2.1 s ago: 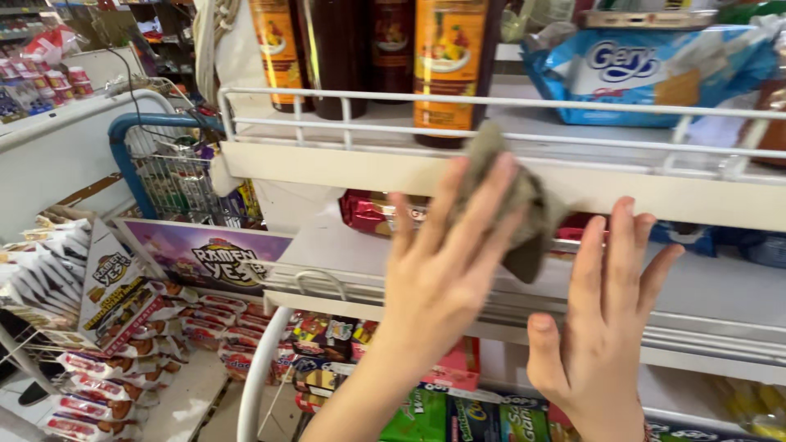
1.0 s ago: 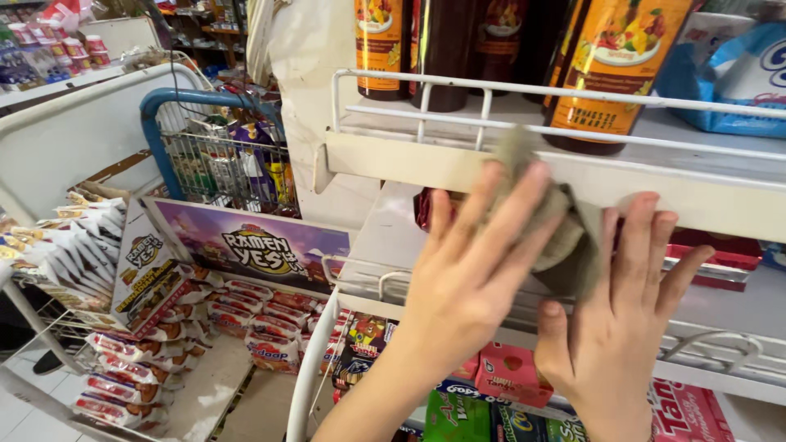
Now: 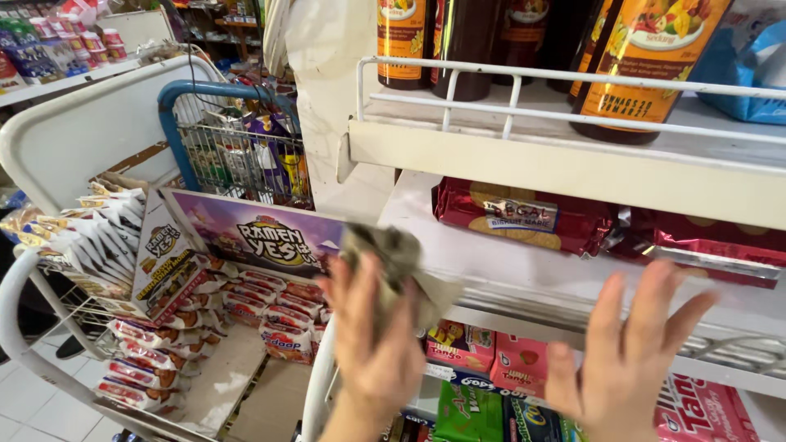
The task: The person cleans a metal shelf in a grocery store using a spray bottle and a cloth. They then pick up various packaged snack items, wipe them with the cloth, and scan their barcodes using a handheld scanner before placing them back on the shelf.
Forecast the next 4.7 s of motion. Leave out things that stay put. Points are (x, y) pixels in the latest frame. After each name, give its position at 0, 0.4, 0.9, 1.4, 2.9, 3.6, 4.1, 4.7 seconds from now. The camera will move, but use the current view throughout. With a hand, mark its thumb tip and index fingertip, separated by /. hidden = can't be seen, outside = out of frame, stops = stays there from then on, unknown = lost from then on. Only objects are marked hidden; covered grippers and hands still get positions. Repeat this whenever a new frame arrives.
olive green cloth: (393, 273) (492, 309) (534, 320) (462, 312) (457, 297) (599, 342) outside outside
left hand: (405, 303)/(413, 279) (483, 335)/(506, 311) (517, 352)/(532, 334) (471, 332)/(474, 323) (474, 325)/(478, 299) (615, 386)/(632, 370) outside outside
right hand: (560, 337)/(615, 271) (525, 343)/(573, 296) (521, 344)/(567, 295) (528, 337)/(571, 295) (531, 342)/(584, 301) outside/(771, 405) outside outside

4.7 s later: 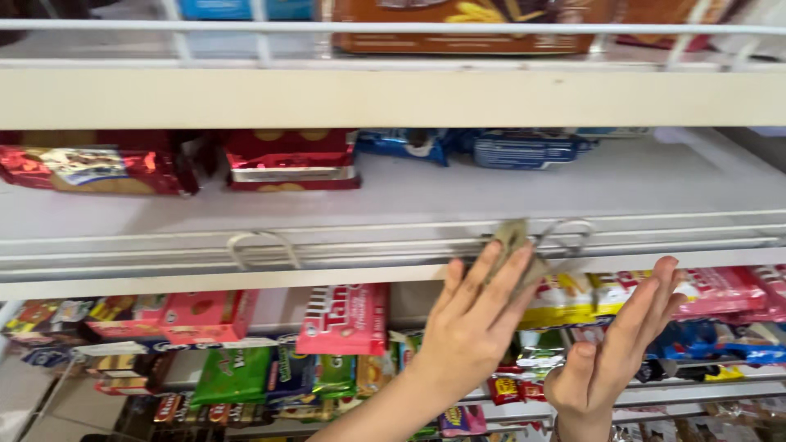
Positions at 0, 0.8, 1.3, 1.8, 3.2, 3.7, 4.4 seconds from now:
olive green cloth: (510, 258) (625, 256) (607, 255) (668, 263) outside outside outside
left hand: (512, 310)/(531, 278) (622, 312)/(675, 273) (573, 314)/(624, 265) (653, 328)/(686, 289) outside outside outside
right hand: (590, 336)/(653, 272) (704, 326)/(725, 249) (712, 327)/(740, 255) (750, 346)/(760, 271) outside outside outside

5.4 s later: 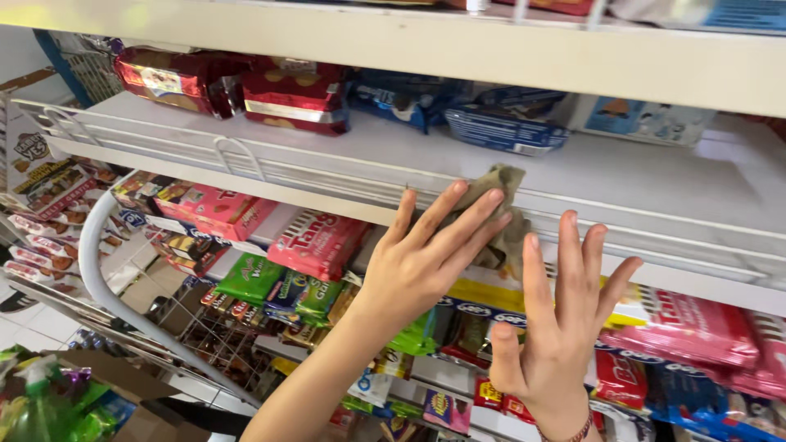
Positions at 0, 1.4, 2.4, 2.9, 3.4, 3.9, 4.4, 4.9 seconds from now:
olive green cloth: (494, 215) (318, 193) (173, 166) (117, 188) (111, 310) (95, 349) (59, 367) (42, 370)
checkered cloth: hidden outside outside outside outside (3, 354) outside outside
left hand: (465, 243)/(501, 207) (275, 208)/(289, 177) (114, 179)/(118, 153) (60, 225)/(31, 185) (35, 326)/(17, 307) (20, 384)/outside outside outside
right hand: (502, 313)/(532, 235) (265, 240)/(307, 182) (92, 212)/(126, 164) (54, 230)/(105, 186) (81, 303)/(79, 302) (39, 347)/(54, 335) (8, 383)/(16, 352) (3, 365)/(16, 344)

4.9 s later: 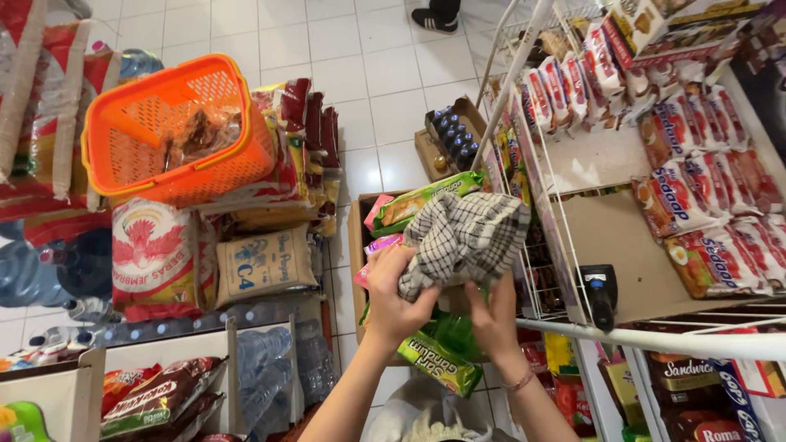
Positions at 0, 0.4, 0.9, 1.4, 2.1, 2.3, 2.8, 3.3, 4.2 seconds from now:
checkered cloth: (467, 239) (544, 283) outside hidden hidden hidden hidden hidden hidden
left hand: (436, 284)/(423, 258) (514, 339)/(516, 303) outside/(751, 388) unknown
right hand: (464, 282)/(479, 256) (554, 291)/(548, 268) outside unknown

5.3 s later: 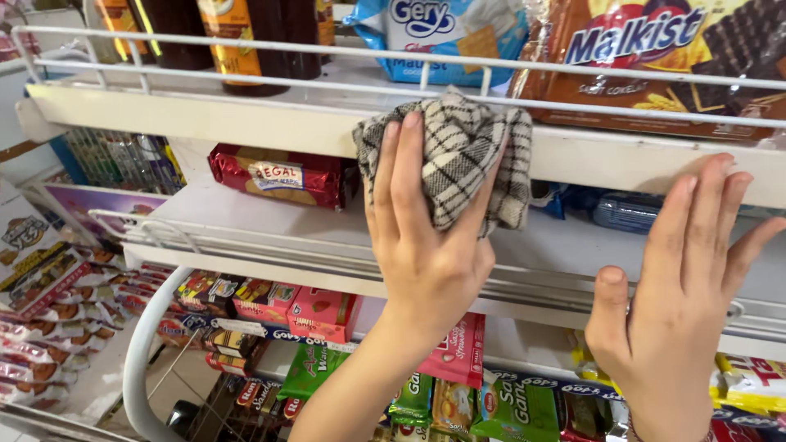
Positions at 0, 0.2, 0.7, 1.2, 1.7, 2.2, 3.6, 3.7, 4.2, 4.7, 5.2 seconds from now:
checkered cloth: (448, 162) (482, 175) (693, 210) outside outside outside outside outside outside outside outside
yellow and white Tango wafer pack: (752, 381) (752, 381) (752, 381) (752, 381) (752, 381) (752, 381) outside outside outside (634, 376) (640, 382)
yellow and white Tango wafer pack: hidden hidden outside outside outside outside (763, 397) (731, 396) outside (746, 402) (740, 402)
left hand: (456, 214)/(494, 153) (490, 217)/(529, 170) (730, 258)/(723, 186) outside outside unknown
right hand: (610, 257)/(683, 179) (623, 262)/(690, 181) outside outside outside outside outside outside outside (749, 431)/(767, 423) (756, 424)/(775, 410)

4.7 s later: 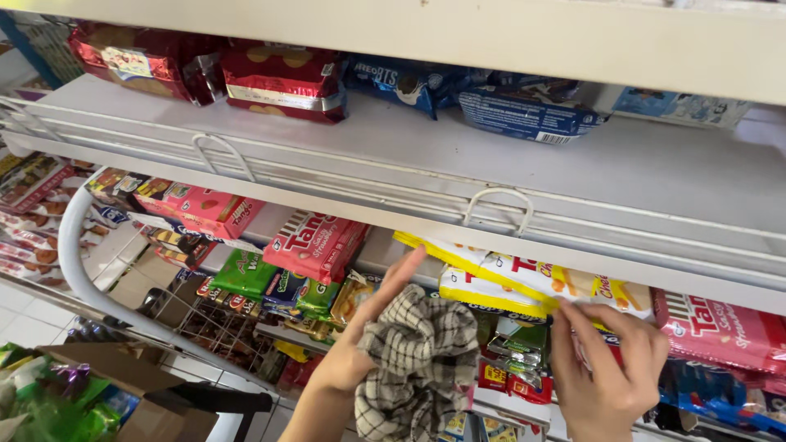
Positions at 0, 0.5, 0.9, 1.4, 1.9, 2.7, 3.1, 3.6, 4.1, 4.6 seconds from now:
checkered cloth: (415, 362) (431, 370) (438, 373) (432, 315) (553, 239) (375, 192) (215, 173) (263, 173) (201, 160) (69, 140)
yellow and white Tango wafer pack: (445, 254) (460, 262) (472, 266) (495, 264) (495, 264) (495, 264) (495, 264) (495, 264) (495, 264) hidden
yellow and white Tango wafer pack: (553, 282) (553, 284) (575, 289) (589, 294) (589, 294) (589, 294) (589, 294) hidden hidden hidden
left hand: (388, 360)/(416, 264) (397, 367)/(444, 287) (410, 381)/(457, 293) (446, 360)/(445, 264) (562, 265)/(616, 239) (390, 237)/(406, 225) (233, 202)/(248, 185) (271, 202)/(277, 170) (200, 181)/(218, 157) (105, 169)/(78, 127)
right hand: (562, 312)/(568, 301) (567, 305)/(574, 288) (596, 309)/(596, 308) (604, 321)/(617, 314) (656, 295)/(702, 245) (427, 259)/(466, 193) (302, 225)/(333, 174) (276, 226)/(318, 166) (216, 214)/(253, 152) (134, 190)/(170, 134)

